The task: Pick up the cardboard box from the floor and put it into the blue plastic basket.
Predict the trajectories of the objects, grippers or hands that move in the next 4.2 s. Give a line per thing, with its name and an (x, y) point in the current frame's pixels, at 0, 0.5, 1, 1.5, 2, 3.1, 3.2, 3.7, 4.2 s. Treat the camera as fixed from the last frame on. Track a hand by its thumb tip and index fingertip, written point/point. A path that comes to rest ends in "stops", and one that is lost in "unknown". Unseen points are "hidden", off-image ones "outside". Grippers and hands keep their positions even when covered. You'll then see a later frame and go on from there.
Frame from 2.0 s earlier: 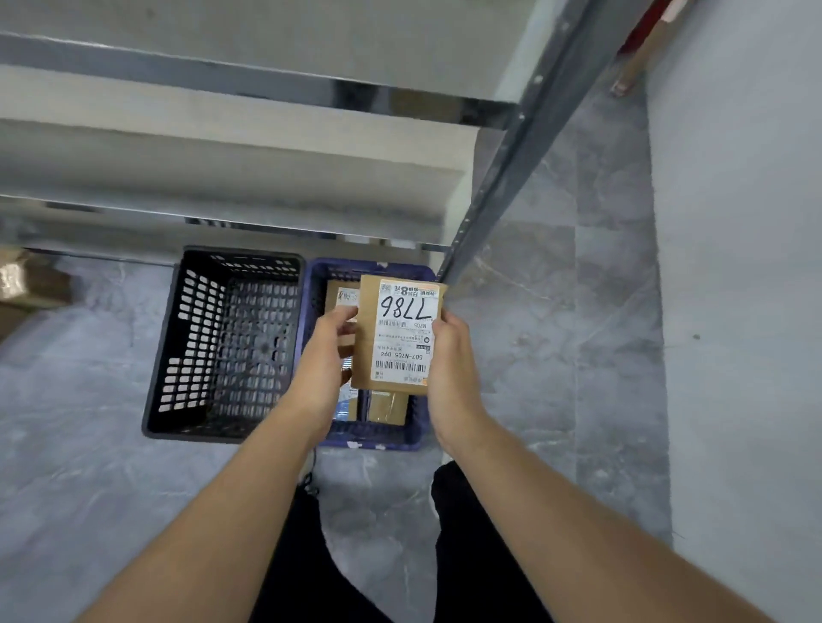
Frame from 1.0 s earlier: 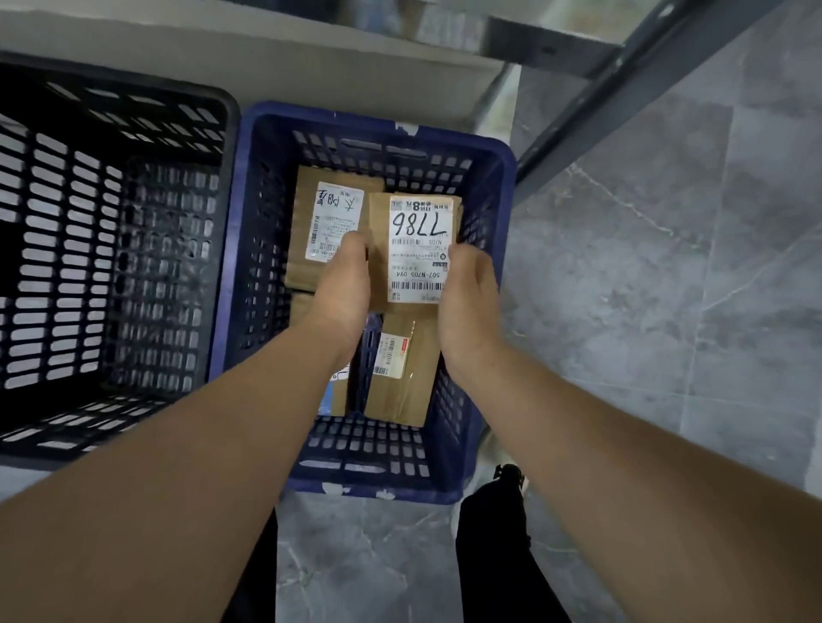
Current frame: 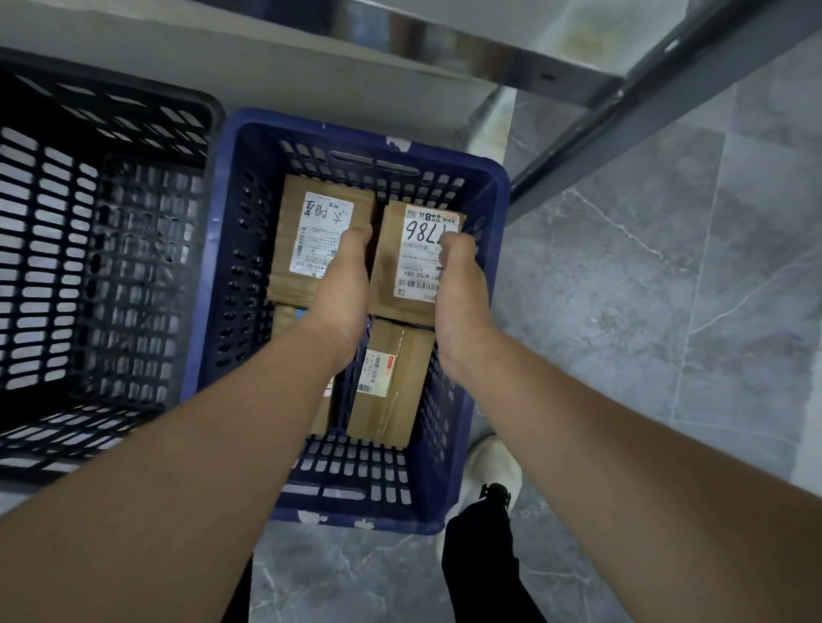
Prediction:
left hand: (373, 237)/(405, 250) outside/(145, 78) unknown
right hand: (444, 243)/(417, 244) (137, 65)/(97, 102) unknown

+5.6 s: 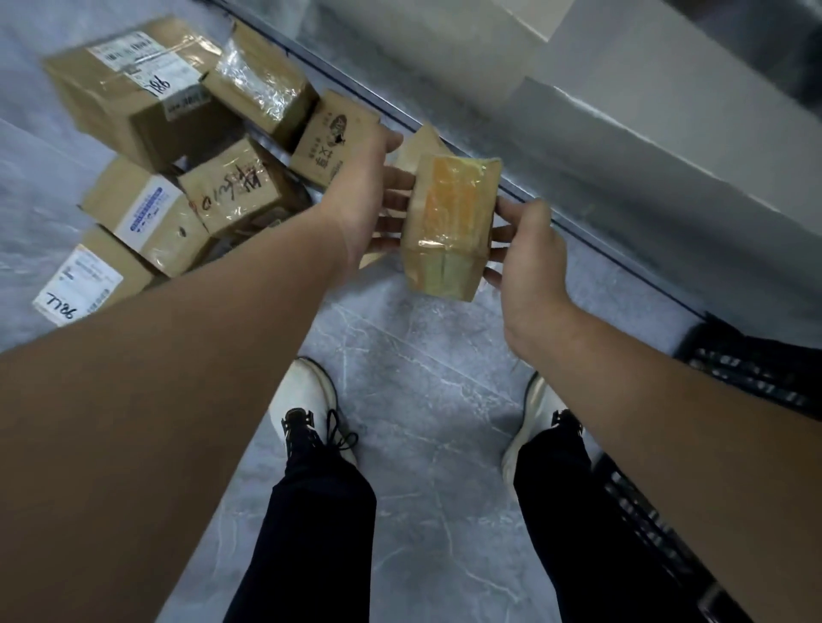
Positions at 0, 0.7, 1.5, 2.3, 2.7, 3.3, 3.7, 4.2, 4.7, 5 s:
taped cardboard box with handwritten Chinese characters on label: (450, 226) (430, 195) hidden hidden hidden hidden hidden hidden hidden hidden
left hand: (400, 138)/(432, 188) (306, 116)/(424, 167) unknown
right hand: (517, 215)/(468, 224) (533, 117)/(507, 137) unknown

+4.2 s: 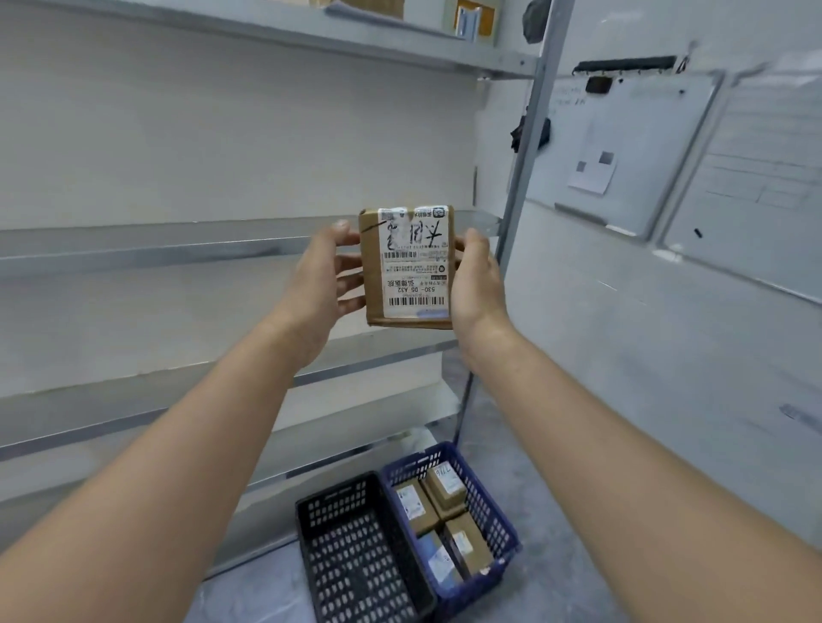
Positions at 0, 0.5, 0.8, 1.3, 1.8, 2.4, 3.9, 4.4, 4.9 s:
taped cardboard box with handwritten Chinese characters on label: (408, 266) (470, 271) (485, 273) (491, 322) (468, 399) (472, 486) (474, 527) stops
left hand: (343, 223)/(375, 243) (433, 247)/(449, 258) (455, 252)/(469, 259) (475, 309)/(483, 313) (454, 388)/(462, 388) (456, 468)/(464, 465) (456, 506)/(461, 509) (448, 452)/(446, 460) (448, 372)/(445, 373)
right hand: (475, 232)/(435, 245) (509, 249)/(488, 260) (518, 256)/(502, 264) (518, 304)/(504, 311) (488, 379)/(477, 388) (487, 464)/(479, 476) (475, 497)/(474, 511) (462, 443)/(455, 457) (460, 368)/(451, 377)

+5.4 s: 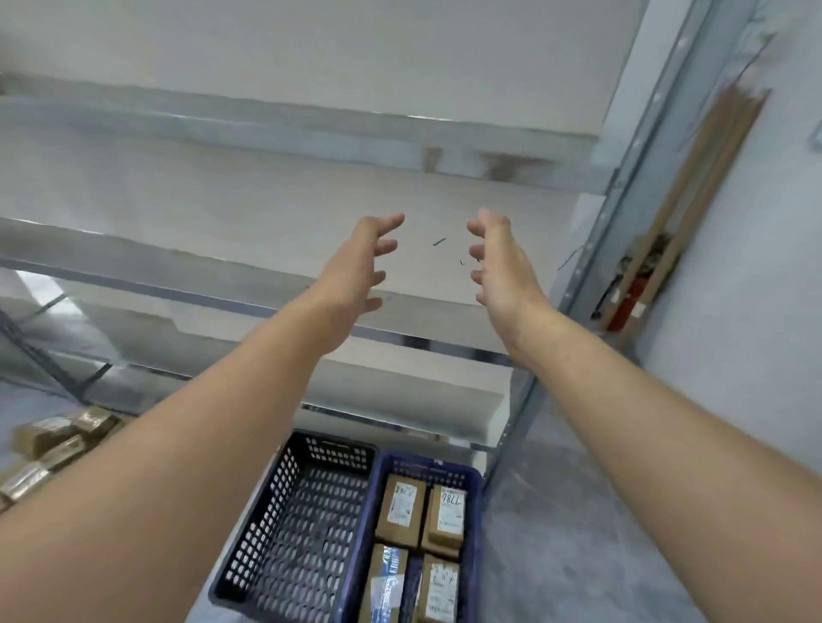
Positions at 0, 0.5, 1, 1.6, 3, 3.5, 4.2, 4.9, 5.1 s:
left hand: (387, 218)/(406, 213) outside outside unknown
right hand: (487, 212)/(464, 220) outside outside outside outside outside outside (4, 487)/outside (19, 491)/(1, 501)

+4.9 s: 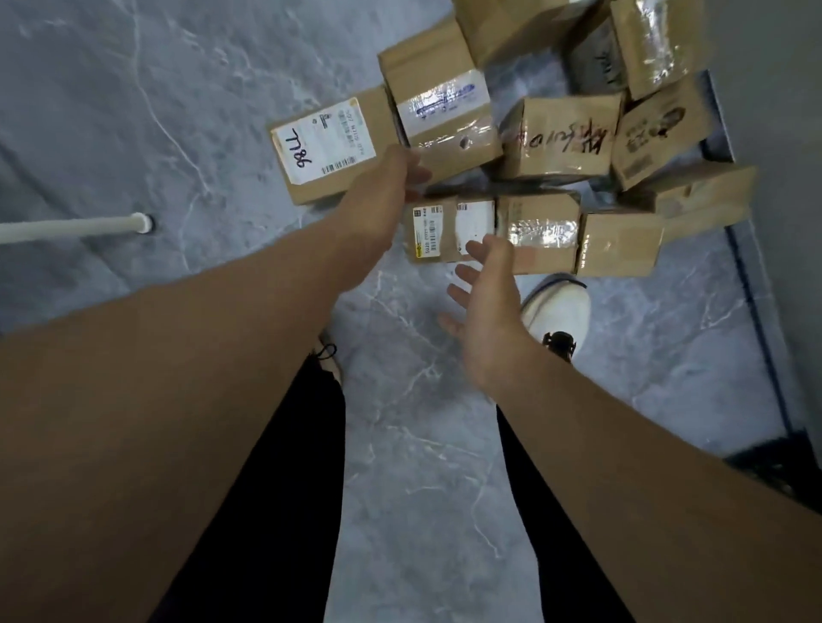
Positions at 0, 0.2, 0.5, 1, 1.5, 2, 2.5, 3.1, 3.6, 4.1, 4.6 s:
small cardboard box with torn white and yellow label: (451, 230) (451, 230) (452, 229) (436, 233) (429, 208) outside hidden hidden hidden hidden hidden
left hand: (407, 151)/(438, 178) (410, 150)/(434, 174) (430, 163)/(447, 199) (415, 183)/(426, 217) (353, 144)/(398, 178) unknown
right hand: (480, 243)/(453, 249) (478, 234)/(447, 243) (463, 206)/(456, 234) (477, 227)/(440, 235) (491, 188)/(432, 184) unknown

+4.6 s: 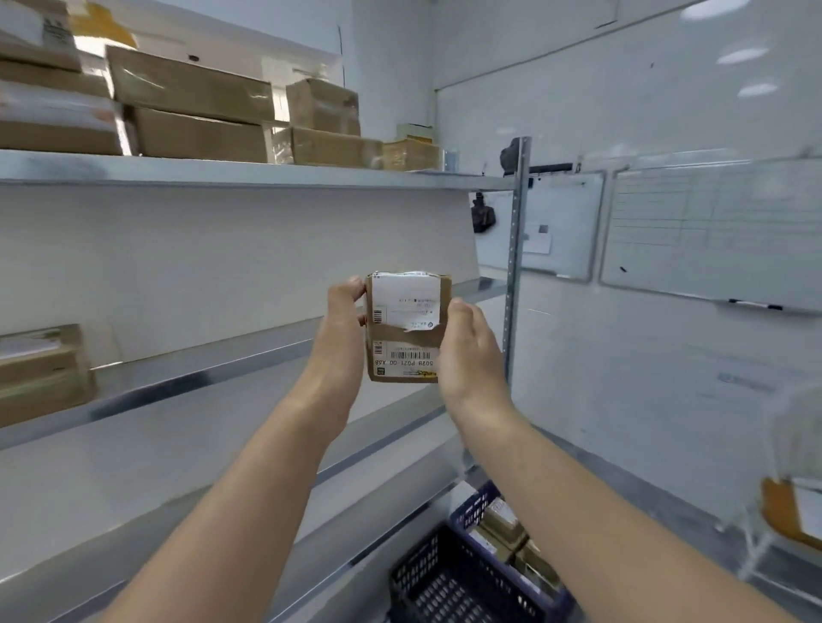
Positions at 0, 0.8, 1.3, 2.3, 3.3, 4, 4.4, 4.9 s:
small cardboard box with torn white and yellow label: (407, 326) (596, 312) (563, 314) (531, 355) (507, 427) (499, 506) (492, 517) (491, 520)
left hand: (354, 281)/(414, 296) (573, 282)/(600, 288) (542, 294)/(561, 297) (514, 345)/(530, 345) (496, 414)/(492, 429) (484, 503)/(490, 505) (481, 517)/(486, 512) (480, 520)/(490, 514)
right hand: (461, 296)/(429, 313) (625, 296)/(602, 305) (586, 298)/(571, 308) (535, 343)/(529, 352) (508, 417)/(507, 431) (500, 493)/(498, 508) (490, 500)/(488, 519) (489, 508)/(488, 524)

